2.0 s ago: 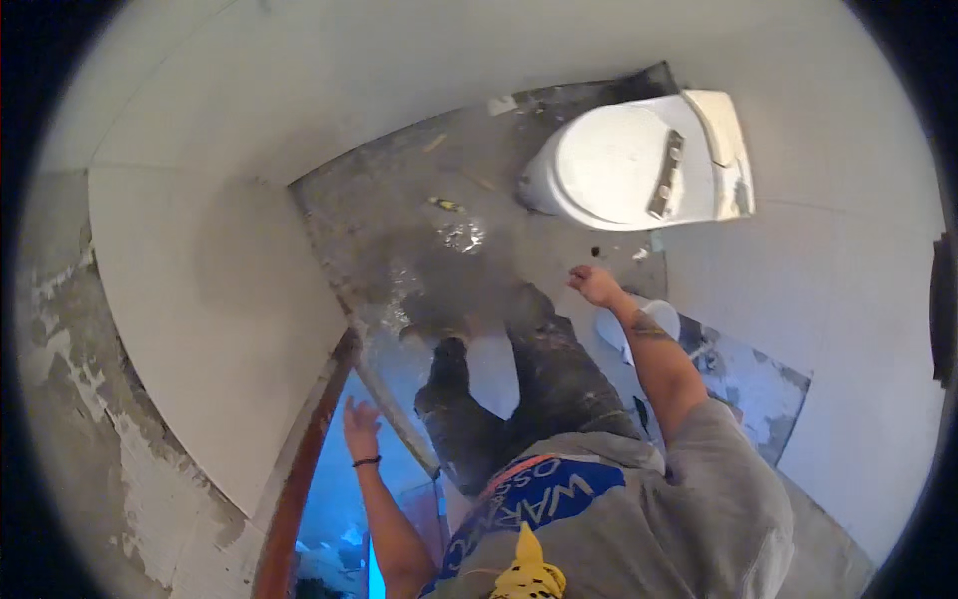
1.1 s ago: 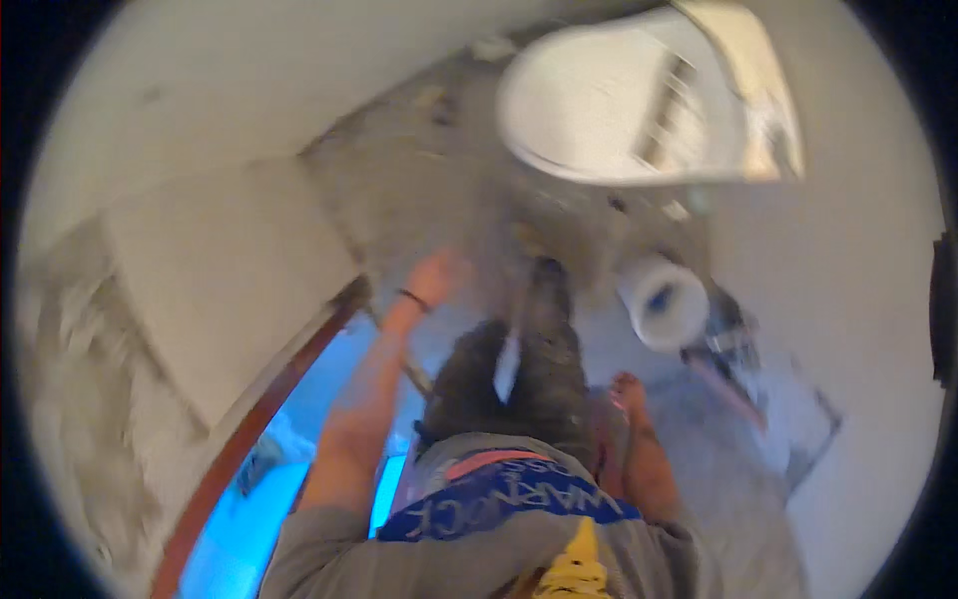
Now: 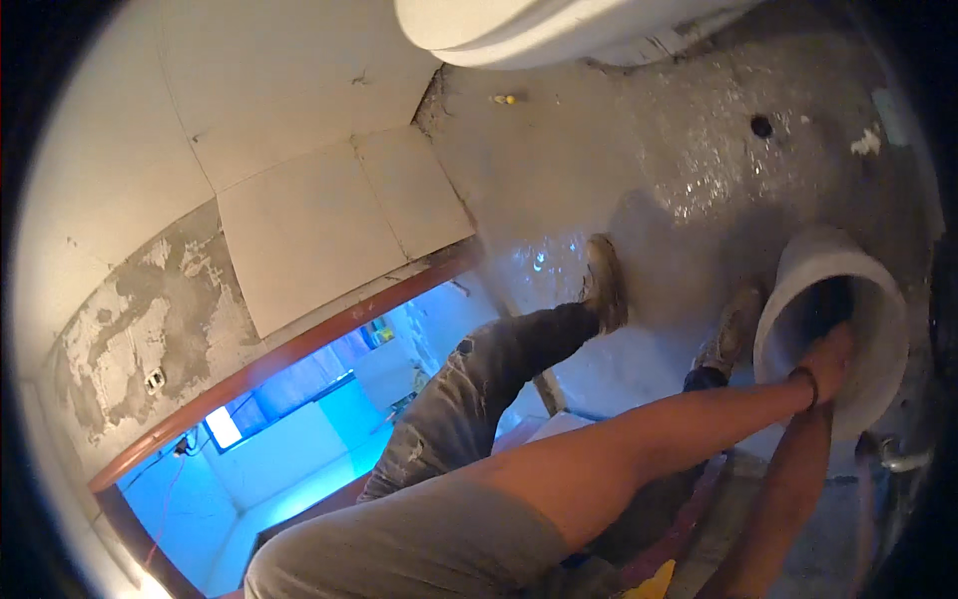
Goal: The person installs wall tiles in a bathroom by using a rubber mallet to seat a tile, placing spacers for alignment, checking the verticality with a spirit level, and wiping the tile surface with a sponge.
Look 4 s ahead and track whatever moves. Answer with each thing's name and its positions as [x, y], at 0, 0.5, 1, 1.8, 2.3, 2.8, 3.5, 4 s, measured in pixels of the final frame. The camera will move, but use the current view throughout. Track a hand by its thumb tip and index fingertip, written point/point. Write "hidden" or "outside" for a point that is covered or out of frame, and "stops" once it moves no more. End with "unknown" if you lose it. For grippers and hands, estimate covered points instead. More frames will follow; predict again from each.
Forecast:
blue sponge: [817, 313] [826, 293] [836, 311] [855, 352] [798, 435] [238, 237] [254, 170] [253, 179]
left hand: [849, 347]/[846, 332] [820, 346]/[816, 324] [827, 279]/[818, 272] [837, 375]/[849, 332] [364, 335]/[363, 331] [297, 332]/[306, 335] [296, 350]/[306, 353] [292, 349]/[306, 352]
right hand: [832, 330]/[821, 317] [831, 329]/[816, 318] [838, 290]/[831, 283] [841, 338]/[845, 332] [853, 364]/[882, 374] [315, 219]/[308, 180] [327, 169]/[329, 134] [309, 169]/[306, 147]

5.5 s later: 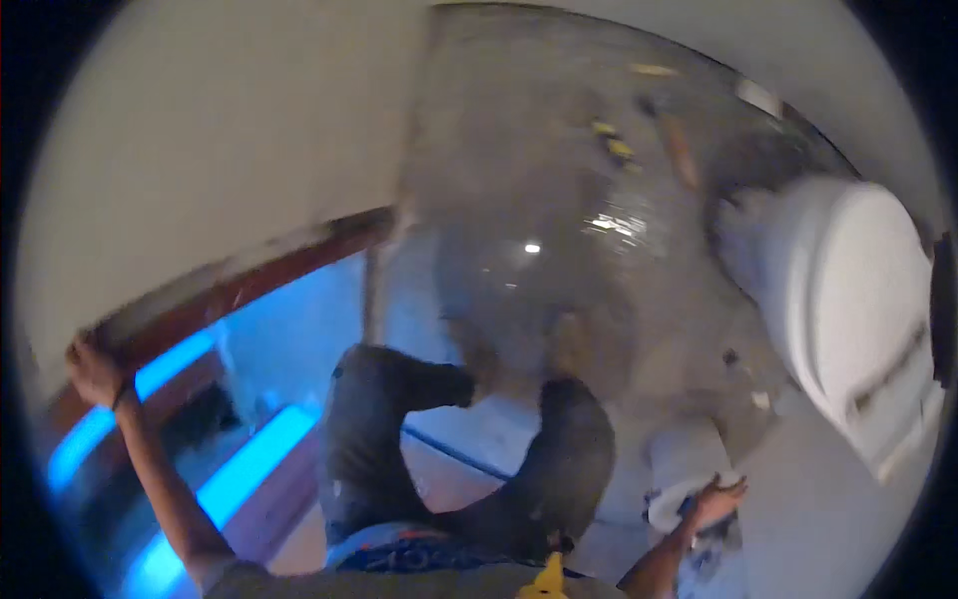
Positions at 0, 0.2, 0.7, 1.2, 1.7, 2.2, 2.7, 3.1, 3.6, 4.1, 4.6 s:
rubber mallet with wooden handle: [668, 132] [668, 132] [665, 118] [668, 108] [314, 118] [125, 306] [91, 320] [71, 338] [77, 334] [170, 230] [284, 258]
left hand: [83, 317]/[82, 320] [77, 347]/[73, 341] [245, 284]/[238, 268] [195, 278]/[174, 274] [196, 257]/[169, 270] [203, 258]/[168, 264] [202, 262]/[168, 262] [196, 268]/[165, 264] [195, 266]/[164, 263] [190, 267]/[163, 261] [179, 279]/[157, 273]
right hand: [714, 462]/[726, 464] [685, 239]/[700, 222] [650, 151]/[654, 145] [669, 138]/[675, 132] [345, 195]/[355, 155] [146, 352]/[128, 338] [118, 374]/[98, 363] [93, 390]/[78, 386] [99, 382]/[84, 376] [198, 293]/[198, 261] [303, 269]/[297, 247]

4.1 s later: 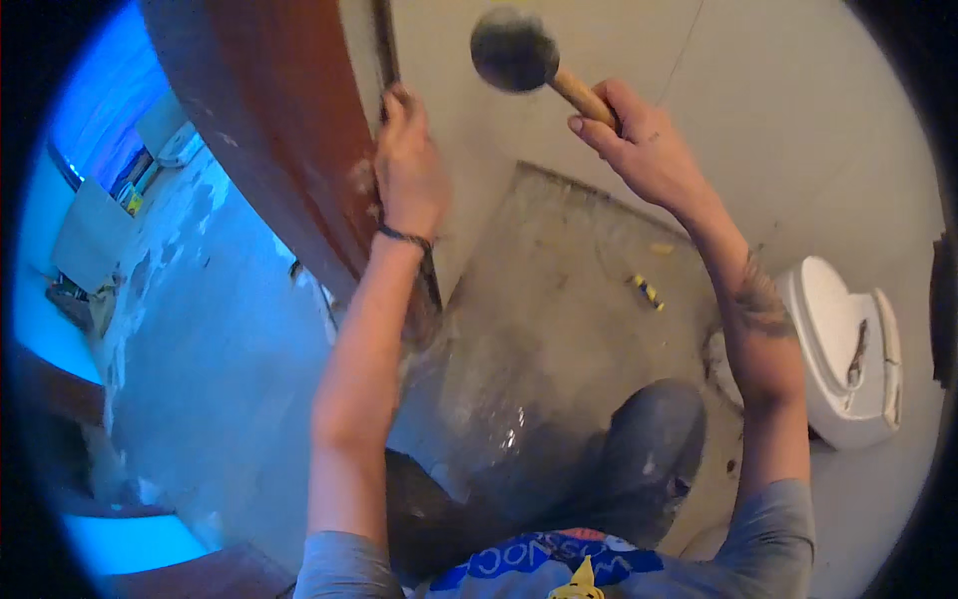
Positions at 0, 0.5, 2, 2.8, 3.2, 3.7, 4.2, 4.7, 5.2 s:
rubber mallet with wooden handle: [552, 75] [451, 246] outside [543, 80] [543, 114] [587, 246] [678, 419] stops
left hand: [420, 129]/[414, 85] [414, 116]/[404, 80] [404, 136]/[396, 93] [362, 122]/[336, 106] [334, 147]/[327, 144] [366, 123]/[346, 101] [421, 280]/[396, 273] [409, 306]/[385, 294] [406, 330]/[389, 320]
right hand: [583, 121]/[595, 112] [490, 260]/[488, 239] [552, 15]/[572, 32] [583, 114]/[563, 125] [588, 140]/[561, 145] [600, 257]/[606, 257] [672, 441]/[678, 436] [679, 436]/[684, 430] [675, 433]/[674, 437]

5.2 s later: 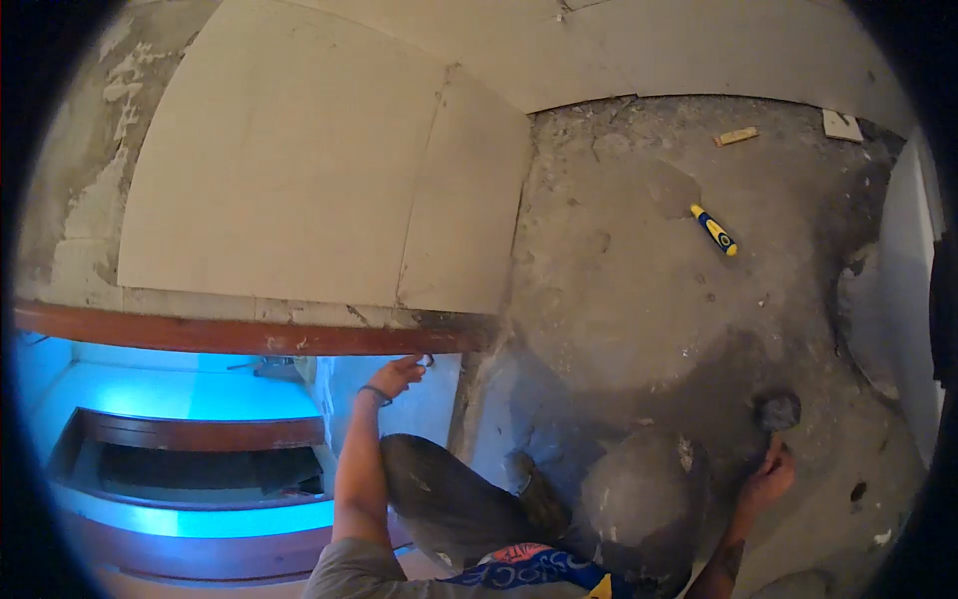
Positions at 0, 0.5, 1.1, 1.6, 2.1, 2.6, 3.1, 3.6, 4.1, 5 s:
left hand: [420, 367]/[419, 356] [434, 361]/[435, 354] [438, 357]/[439, 352] [444, 357]/[442, 345] [445, 354]/[444, 344] [374, 330]/[380, 332] [246, 288]/[211, 303] [236, 296]/[206, 297] [234, 294]/[204, 294] [240, 293]/[211, 281]
right hand: [773, 446]/[779, 446] [773, 444]/[782, 449] [772, 447]/[780, 448] [774, 442]/[780, 448] [774, 445]/[784, 447] [771, 448]/[781, 445] [460, 296]/[462, 282] [411, 291]/[424, 294] [406, 292]/[414, 294] [401, 288]/[407, 284]

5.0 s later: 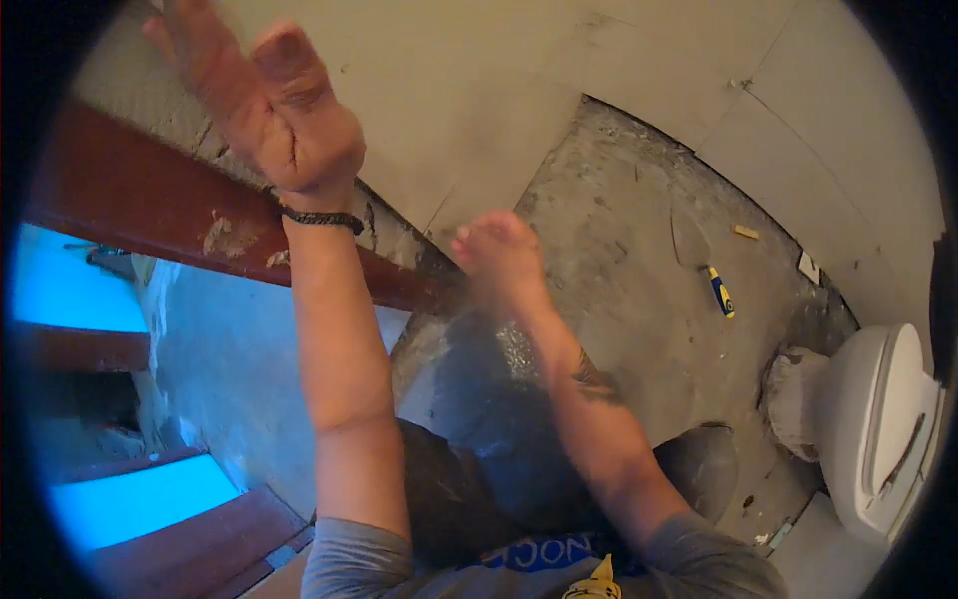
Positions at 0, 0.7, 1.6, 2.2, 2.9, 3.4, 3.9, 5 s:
small tile spacer: hidden outside [313, 3] [433, 232] [428, 231] [429, 229] [427, 233] hidden
left hand: [294, 30]/outside outside outside [322, 4]/outside [324, 5]/outside [321, 4]/outside outside outside
right hand: [468, 215]/[474, 213] [347, 5]/outside [366, 10]/[366, 11] [444, 216]/[448, 221] stops

